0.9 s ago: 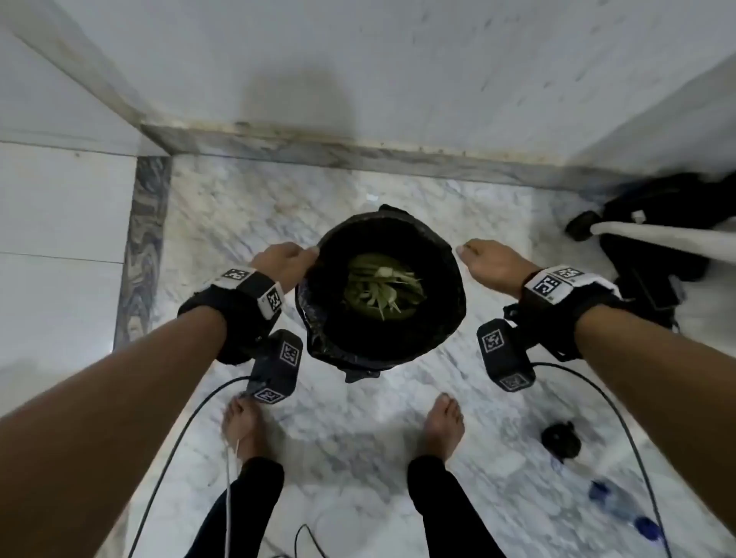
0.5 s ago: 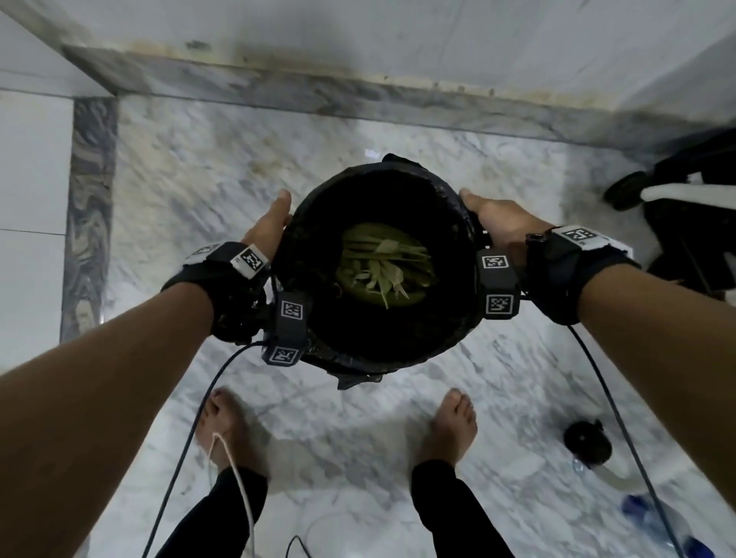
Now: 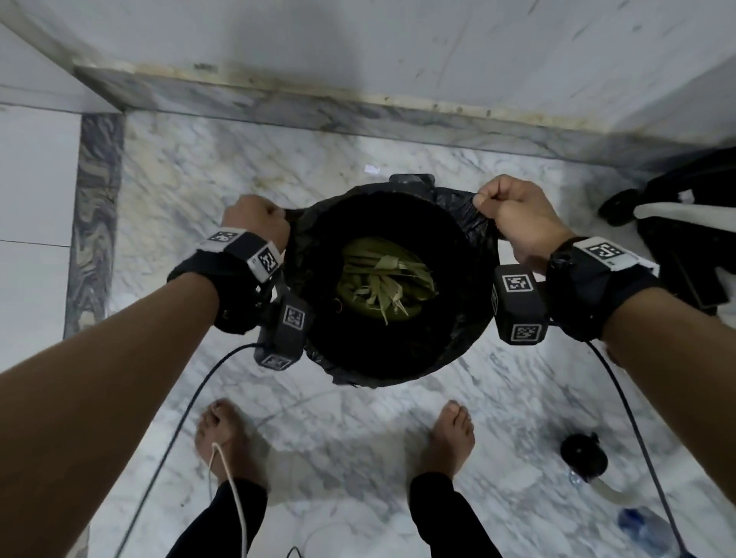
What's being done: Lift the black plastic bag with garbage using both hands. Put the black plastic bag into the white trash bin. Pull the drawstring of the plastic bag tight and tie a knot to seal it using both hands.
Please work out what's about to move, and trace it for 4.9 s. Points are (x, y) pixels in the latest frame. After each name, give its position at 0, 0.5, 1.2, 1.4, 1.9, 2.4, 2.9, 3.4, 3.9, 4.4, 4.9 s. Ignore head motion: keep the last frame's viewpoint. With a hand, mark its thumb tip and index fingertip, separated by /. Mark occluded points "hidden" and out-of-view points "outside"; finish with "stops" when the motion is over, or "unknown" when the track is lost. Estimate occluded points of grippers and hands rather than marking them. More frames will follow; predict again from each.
black plastic garbage bag: (389, 282) (382, 267) (384, 285) (384, 289) (383, 282) (396, 272) (384, 312) (388, 312) (385, 287) (391, 284) (388, 316)
left hand: (279, 211)/(282, 221) (301, 169)/(298, 174) (315, 350)/(321, 340) (313, 355)/(301, 365) (298, 308)/(280, 320) (233, 196)/(237, 212) (365, 296)/(378, 276) (382, 310)/(372, 299) (294, 234)/(305, 231) (290, 249)/(312, 261) (299, 219)/(306, 226)
right hand: (475, 204)/(479, 207) (423, 177)/(427, 148) (455, 352)/(451, 340) (461, 357)/(460, 350) (495, 315)/(511, 322) (605, 221)/(601, 220) (397, 322)/(405, 281) (412, 282)/(422, 257) (471, 268)/(449, 264) (496, 285)/(483, 295) (459, 374)/(494, 373)

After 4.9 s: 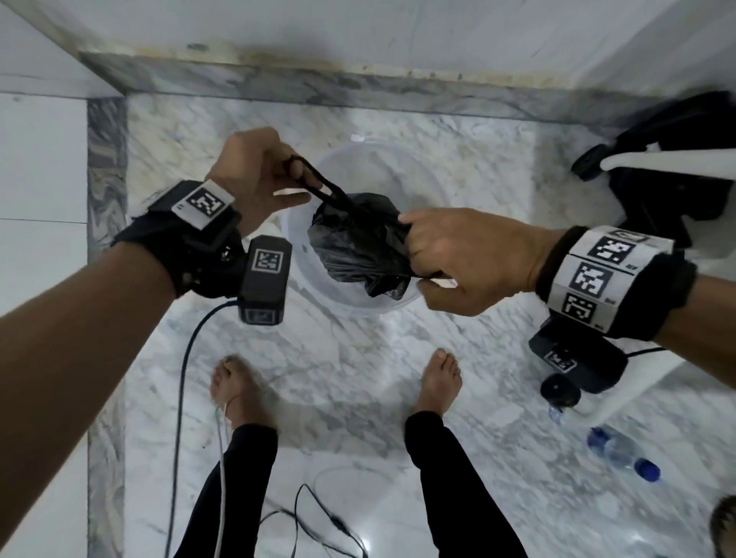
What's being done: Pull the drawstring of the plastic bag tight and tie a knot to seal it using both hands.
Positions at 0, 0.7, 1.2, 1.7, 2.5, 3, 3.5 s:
left hand: (285, 163)/(290, 166) (283, 209)/(305, 196) (350, 190)/(356, 171) (360, 191)/(358, 178) (300, 215)/(299, 217) (298, 231)/(299, 233) (298, 237)/(300, 237)
right hand: (418, 280)/(449, 281) (478, 222)/(470, 232) (374, 211)/(388, 187) (352, 210)/(348, 201) (444, 219)/(436, 218) (447, 238)/(439, 233) (451, 240)/(441, 237)

